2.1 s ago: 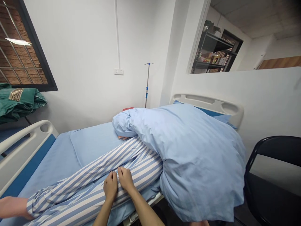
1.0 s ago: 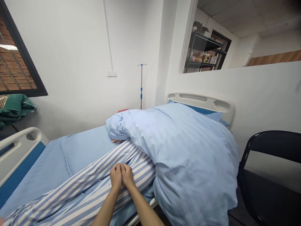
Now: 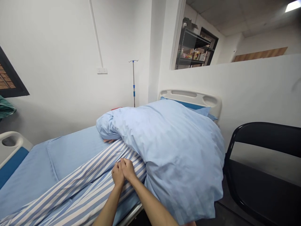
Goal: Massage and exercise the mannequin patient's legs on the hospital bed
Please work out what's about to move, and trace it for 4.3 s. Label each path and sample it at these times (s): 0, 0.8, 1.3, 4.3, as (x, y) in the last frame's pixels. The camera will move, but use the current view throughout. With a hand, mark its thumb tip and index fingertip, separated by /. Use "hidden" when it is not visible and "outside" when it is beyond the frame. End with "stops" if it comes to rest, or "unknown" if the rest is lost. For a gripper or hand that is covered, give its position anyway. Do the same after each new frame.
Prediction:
mannequin's right leg in striped pajamas: (61, 190) (61, 190) (61, 190) outside
right hand: (122, 157)/(121, 166) (129, 153)/(128, 160) (131, 155)/(130, 160) outside

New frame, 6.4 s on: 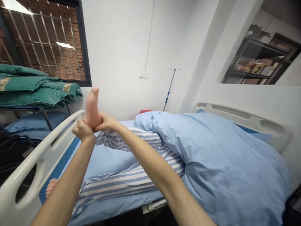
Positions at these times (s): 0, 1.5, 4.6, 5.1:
mannequin's right leg in striped pajamas: (129, 138) (124, 151) (111, 156) (111, 156)
right hand: (93, 132)/(93, 122) (78, 165)/(82, 153) (66, 208)/(71, 185) (68, 205)/(75, 185)

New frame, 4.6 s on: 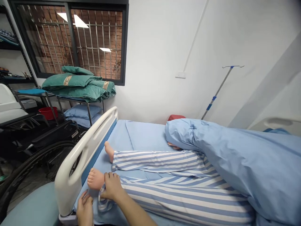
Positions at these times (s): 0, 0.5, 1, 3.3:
mannequin's left leg in striped pajamas: (162, 198) (164, 199) (186, 172) (180, 152)
left hand: (93, 195)/(91, 190) (103, 185)/(102, 188) (144, 132)/(136, 119) (169, 110)/(154, 99)

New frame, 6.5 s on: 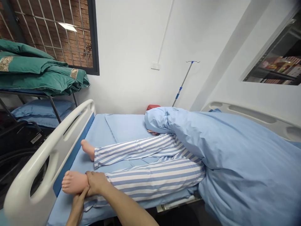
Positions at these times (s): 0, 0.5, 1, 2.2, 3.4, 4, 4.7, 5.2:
left hand: (89, 184)/(90, 181) (87, 182)/(88, 180) (84, 183)/(82, 188) (124, 168)/(123, 171) stops

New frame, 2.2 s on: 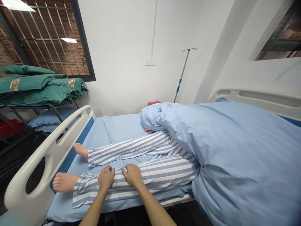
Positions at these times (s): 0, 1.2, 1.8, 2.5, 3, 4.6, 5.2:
mannequin's right leg in striped pajamas: (128, 149) (128, 149) (128, 149) (128, 149) (128, 149) (132, 142) (135, 133)
left hand: (112, 169)/(112, 172) (112, 169)/(112, 172) (112, 169)/(112, 172) (112, 169)/(112, 172) (112, 169)/(112, 172) (97, 146)/(98, 141) (106, 149)/(106, 145)
right hand: (123, 169)/(126, 170) (124, 170)/(127, 169) (124, 170)/(127, 169) (124, 170)/(127, 169) (124, 169)/(125, 169) (131, 151)/(131, 149) (134, 141)/(133, 141)

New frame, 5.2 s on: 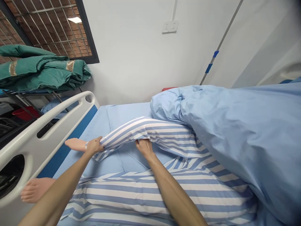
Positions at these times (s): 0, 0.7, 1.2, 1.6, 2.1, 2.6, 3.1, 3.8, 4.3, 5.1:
mannequin's right leg in striped pajamas: (141, 127) (149, 118) (151, 117) (151, 117) (141, 127) (136, 140) (153, 114) (150, 116) (136, 135) (153, 113)
left hand: (102, 147)/(103, 141) (121, 150)/(119, 143) (120, 149)/(119, 143) (123, 150)/(121, 143) (98, 154)/(100, 143) (84, 143)/(88, 138) (111, 146)/(110, 139) (117, 149)/(116, 142) (86, 140)/(90, 134) (115, 144)/(114, 137)
right hand: (137, 140)/(137, 139) (141, 141)/(145, 130) (142, 139)/(146, 128) (143, 139)/(146, 128) (138, 141)/(140, 137) (132, 154)/(132, 149) (148, 133)/(150, 124) (148, 136)/(149, 124) (133, 150)/(134, 145) (144, 135)/(149, 123)

